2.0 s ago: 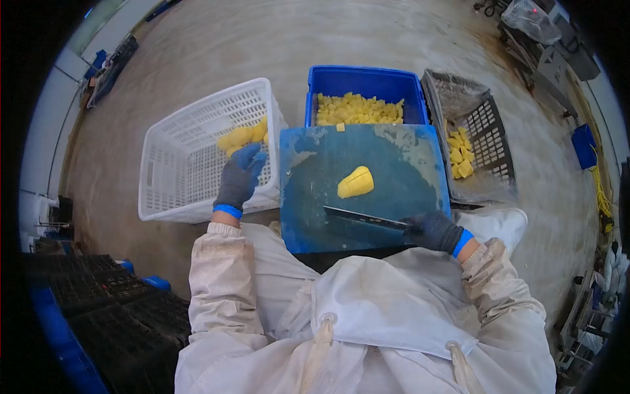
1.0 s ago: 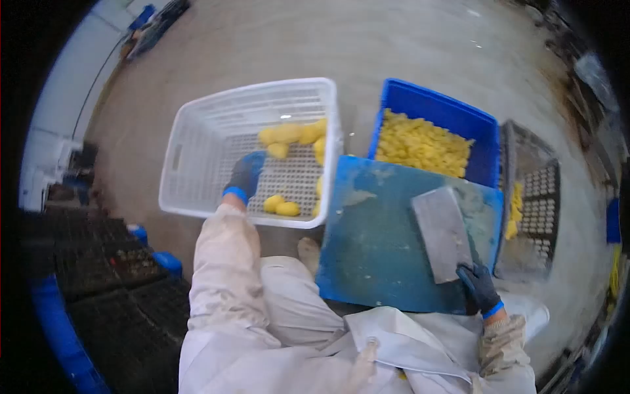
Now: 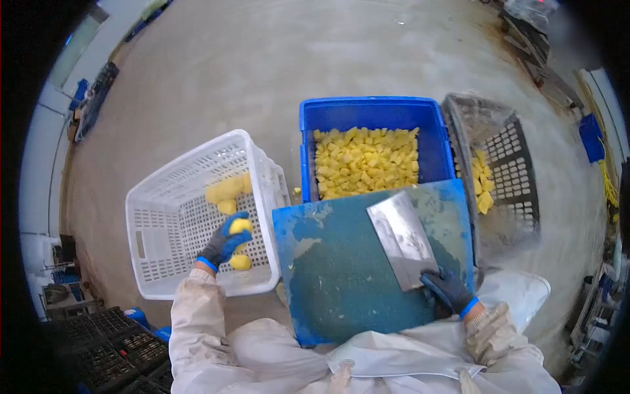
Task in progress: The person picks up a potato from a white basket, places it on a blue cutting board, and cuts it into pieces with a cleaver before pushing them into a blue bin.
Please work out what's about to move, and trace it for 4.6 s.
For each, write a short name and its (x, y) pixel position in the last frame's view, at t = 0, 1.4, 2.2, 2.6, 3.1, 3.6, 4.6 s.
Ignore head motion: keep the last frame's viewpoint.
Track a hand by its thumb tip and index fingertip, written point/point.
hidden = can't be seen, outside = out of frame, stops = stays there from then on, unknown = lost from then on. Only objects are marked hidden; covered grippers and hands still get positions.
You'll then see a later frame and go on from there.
steel cleaver: (403, 241) (388, 316) (384, 306) (376, 296) (335, 288) (379, 296) (356, 312)
peeled potato: (240, 228) (363, 308) (364, 304) (362, 306) (341, 317) (346, 304) (347, 307)
left hand: (248, 237)/(247, 217) (362, 295)/(351, 275) (362, 291)/(351, 271) (363, 294)/(352, 274) (339, 312)/(330, 295) (339, 302)/(326, 286) (343, 302)/(333, 289)
right hand: (424, 278)/(422, 280) (400, 356)/(404, 345) (395, 348)/(401, 337) (387, 337)/(394, 328) (351, 334)/(358, 321) (392, 339)/(398, 324) (376, 349)/(384, 338)

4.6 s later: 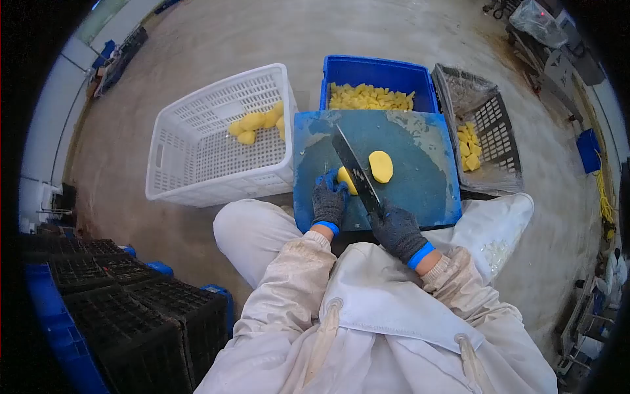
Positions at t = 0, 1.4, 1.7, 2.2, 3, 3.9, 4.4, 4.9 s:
steel cleaver: (356, 169) (372, 160) (371, 159) (364, 161) (358, 170) (450, 119) (456, 116) (409, 145)
peeled potato half: (381, 166) (381, 166) (381, 166) (381, 166) (381, 166) (381, 166) (367, 172) (353, 177)
left hand: (344, 184)/(336, 172) (357, 186)/(341, 161) (354, 185)/(342, 166) (354, 185)/(342, 165) (349, 184)/(339, 168) (374, 117)/(374, 99) (409, 172)/(411, 148) (357, 180)/(344, 164)
right hand: (373, 213)/(380, 209) (388, 203)/(394, 197) (387, 198)/(393, 195) (386, 202)/(391, 198) (378, 210)/(384, 205) (457, 162)/(455, 161) (461, 156)/(459, 151) (424, 194)/(424, 188)

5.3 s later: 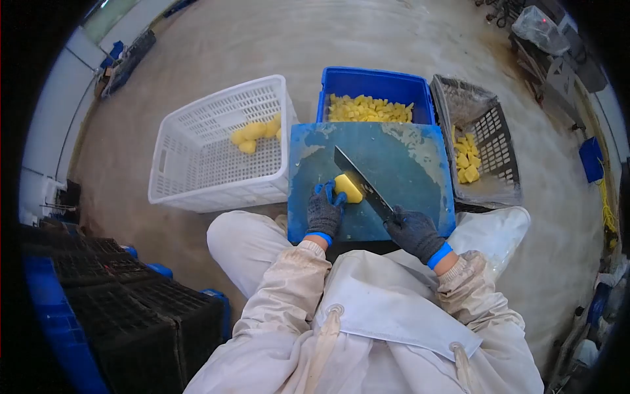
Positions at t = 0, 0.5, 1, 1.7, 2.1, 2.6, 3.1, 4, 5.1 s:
steel cleaver: (363, 184) (353, 176) (349, 186) (411, 169) (382, 171) (373, 172) (371, 171) (356, 175) (374, 157)
peeled potato half: (348, 188) (348, 188) (351, 188) (364, 178) (360, 181) (360, 181) (358, 182) (366, 178) hidden
left hand: (344, 197)/(332, 182) (342, 196)/(330, 182) (342, 195)/(333, 186) (362, 191)/(359, 167) (356, 192)/(347, 172) (354, 190)/(348, 172) (355, 189)/(348, 172) (353, 190)/(346, 176) (243, 150)/(241, 143)
right hand: (389, 222)/(394, 215) (379, 212)/(384, 209) (377, 222)/(382, 219) (418, 216)/(416, 214) (397, 212)/(403, 208) (388, 211)/(395, 211) (383, 214)/(391, 214) (364, 219)/(371, 214) (408, 177)/(407, 177)

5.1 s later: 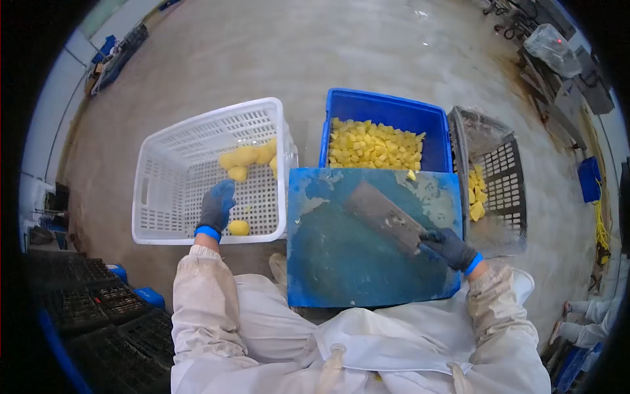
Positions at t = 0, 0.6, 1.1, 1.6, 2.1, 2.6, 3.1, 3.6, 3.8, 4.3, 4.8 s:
steel cleaver: (386, 217) (402, 221) (393, 215) (406, 219) (398, 260) (400, 267) (393, 263) (393, 249) (392, 249) (374, 231) (355, 257)
peeled potato: (238, 228) (257, 225) (270, 224) (336, 215) (368, 245) (372, 250) (370, 247) (372, 242) (373, 242) (367, 243) (350, 261)
left hand: (232, 192)/(230, 182) (243, 220)/(241, 214) (270, 227)/(272, 220) (348, 237)/(343, 205) (373, 251)/(361, 227) (377, 248)/(364, 229) (374, 244)/(363, 229) (371, 246)/(360, 223) (372, 246)/(361, 224) (373, 251)/(358, 227) (358, 269)/(343, 246)
right hand: (423, 246)/(420, 241) (422, 246)/(419, 244) (417, 244)/(415, 246) (417, 261)/(414, 261) (398, 305)/(405, 295) (402, 315)/(408, 305) (401, 310)/(406, 301) (402, 295)/(405, 288) (400, 291)/(404, 287) (377, 280)/(382, 274) (363, 302)/(371, 293)

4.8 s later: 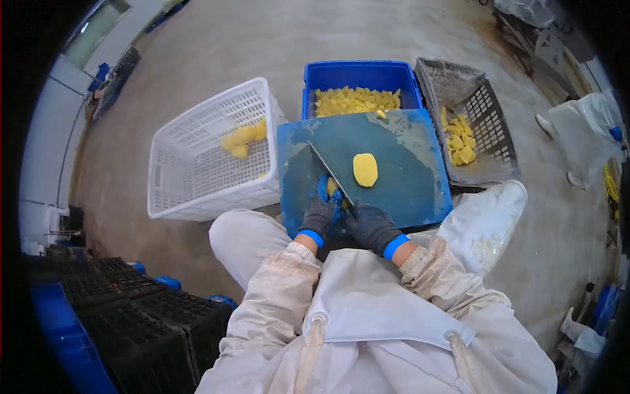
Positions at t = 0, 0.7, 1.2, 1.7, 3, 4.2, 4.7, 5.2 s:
steel cleaver: (331, 174) (379, 173) (356, 179) (345, 174) (395, 173) (360, 179) (353, 181) (346, 183)
peeled potato: (333, 188) (335, 182) (337, 177) (336, 177) (348, 174) (343, 180) (342, 181) (345, 176)
peeled potato half: (365, 169) (382, 160) (391, 157) stops
left hand: (339, 192)/(325, 176) (335, 166)/(323, 155) (337, 187)/(323, 173) (333, 183)/(322, 173) (348, 185)/(339, 163) (341, 191)/(328, 175) stops
right hand: (344, 216)/(354, 211) (385, 212)/(390, 212) (374, 223)/(382, 218) (369, 212)/(375, 205) (408, 219)/(409, 216) (388, 216)/(393, 212) (379, 220)/(385, 218) (372, 224)/(377, 219)

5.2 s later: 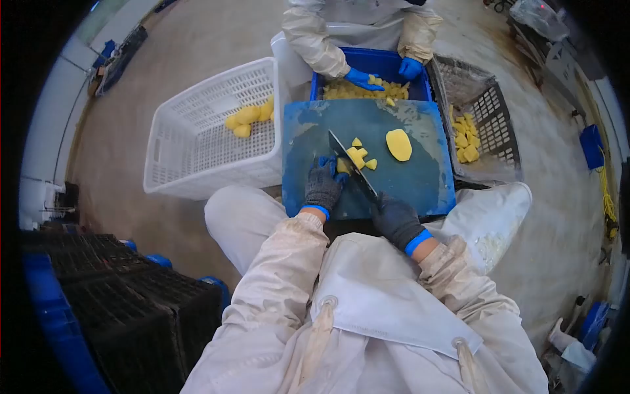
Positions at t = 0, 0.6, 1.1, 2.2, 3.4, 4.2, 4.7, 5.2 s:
steel cleaver: (352, 165) (486, 113) (485, 114) (424, 122) (367, 169) (361, 174) (349, 166) (434, 152)
peeled potato: (351, 160) (362, 138) hidden hidden hidden hidden hidden hidden
peeled potato half: (399, 145) (399, 145) (399, 145) (353, 168) (345, 167) (344, 169) (347, 166) (355, 169)
left hand: (346, 176)/(335, 159) (376, 151)/(367, 130) (356, 94)/(349, 87) (341, 183)/(354, 164) (342, 179)/(330, 161) (339, 177)/(329, 161) (339, 177)/(329, 163) (346, 176)/(358, 154)
right hand: (377, 209)/(381, 205) (478, 159)/(478, 155) (477, 157)/(476, 154) (448, 177)/(447, 173) (393, 207)/(399, 204) (387, 212)/(394, 211) (376, 208)/(380, 207) (435, 201)/(433, 201)

